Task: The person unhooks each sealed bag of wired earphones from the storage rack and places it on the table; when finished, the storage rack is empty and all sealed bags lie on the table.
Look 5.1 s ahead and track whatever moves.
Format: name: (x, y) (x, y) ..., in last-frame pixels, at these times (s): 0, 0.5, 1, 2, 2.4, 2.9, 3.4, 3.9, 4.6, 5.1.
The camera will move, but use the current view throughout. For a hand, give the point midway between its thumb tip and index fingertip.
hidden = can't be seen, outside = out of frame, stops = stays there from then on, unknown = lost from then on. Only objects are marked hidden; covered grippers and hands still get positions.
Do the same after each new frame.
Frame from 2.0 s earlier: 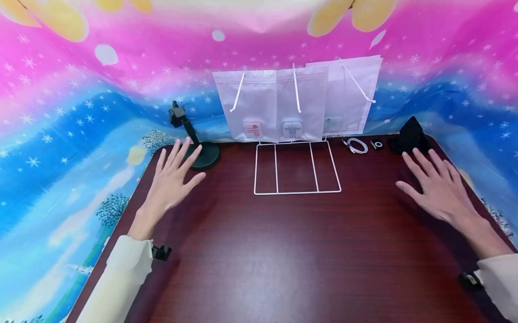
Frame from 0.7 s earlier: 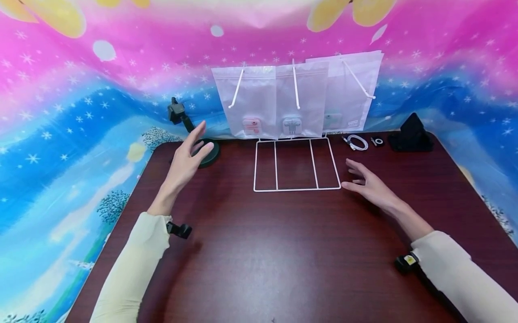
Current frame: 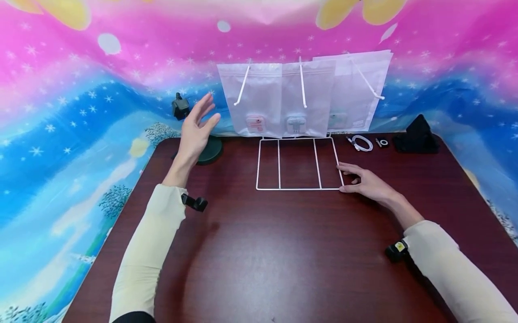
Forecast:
white sealed bag with pink earphones: (252, 100) (252, 100) (252, 100) (250, 106) (249, 115) (245, 133) (241, 142) (240, 147) (253, 176) (254, 174)
left hand: (212, 105) (213, 78) (218, 68) (221, 80) (219, 87) (211, 102) (208, 110) (202, 115) (221, 147) (223, 144)

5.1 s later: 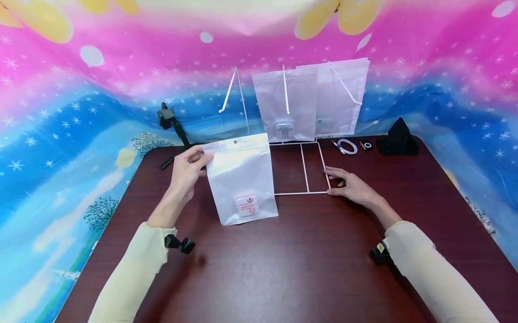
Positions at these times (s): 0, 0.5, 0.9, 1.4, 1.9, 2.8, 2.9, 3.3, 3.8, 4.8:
white sealed bag with pink earphones: (241, 179) (245, 182) (247, 185) (250, 188) stops
white sealed bag with blue earphones: (286, 106) (286, 106) (286, 106) (286, 106) (286, 106) (286, 106) (286, 106) (286, 106) (285, 109) (286, 125)
left hand: (209, 151) (216, 149) (219, 152) (225, 158) (222, 156) (239, 111) (243, 105) (250, 86) (254, 83) (254, 94)

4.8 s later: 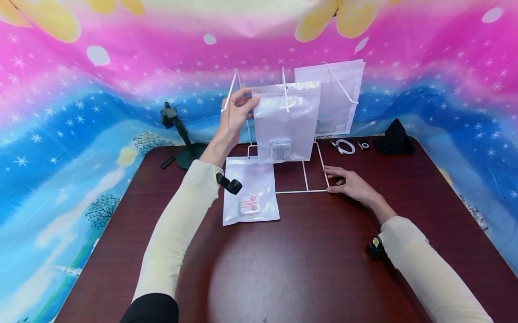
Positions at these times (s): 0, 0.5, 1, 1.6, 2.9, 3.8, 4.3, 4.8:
white sealed bag with blue earphones: (286, 123) (286, 135) (286, 143) (281, 153) (188, 171) (179, 181) (188, 196) (196, 202)
left hand: (255, 94) (253, 105) (253, 113) (244, 120) (145, 147) (140, 150) (157, 162) (168, 171)

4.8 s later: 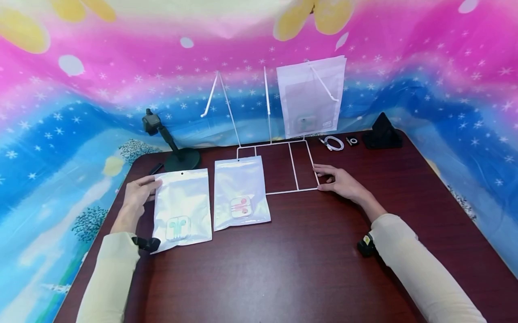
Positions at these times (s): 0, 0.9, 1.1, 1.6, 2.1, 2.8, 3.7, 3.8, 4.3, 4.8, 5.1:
left hand: (155, 178) (153, 166) (166, 157) (215, 151) (230, 156) (235, 164) stops
right hand: (311, 177) (311, 176) (311, 176) (311, 176) (311, 176) (311, 176) (315, 162) (319, 150) (339, 92) (336, 78) (337, 80)

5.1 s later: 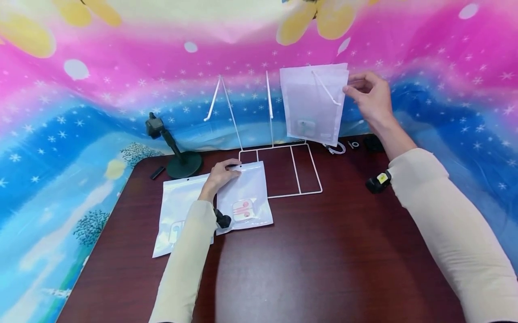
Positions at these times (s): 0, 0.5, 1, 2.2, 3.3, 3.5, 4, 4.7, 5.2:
frosted sealed bag with teal earphones: (313, 107) (315, 113) (332, 126) (340, 153) (320, 186) (317, 184) (312, 186) stops
right hand: (339, 83) (338, 86) (359, 90) (377, 115) (341, 150) (337, 150) (327, 153) (337, 149) (347, 102)

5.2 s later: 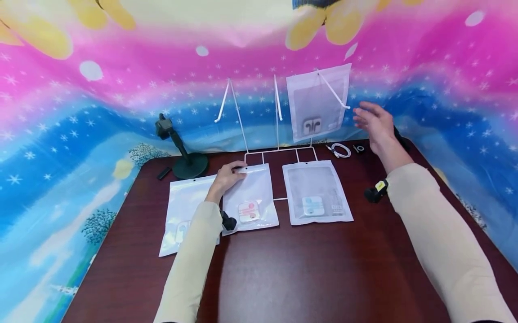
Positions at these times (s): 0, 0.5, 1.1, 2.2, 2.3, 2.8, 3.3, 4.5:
frosted sealed bag with black earphones: (318, 104) (318, 104) (318, 105) (329, 117) (332, 117) (341, 136) (355, 149) (397, 194)
right hand: (353, 106) (354, 74) (348, 75) (348, 85) (349, 86) (362, 101) (380, 110) (413, 153)

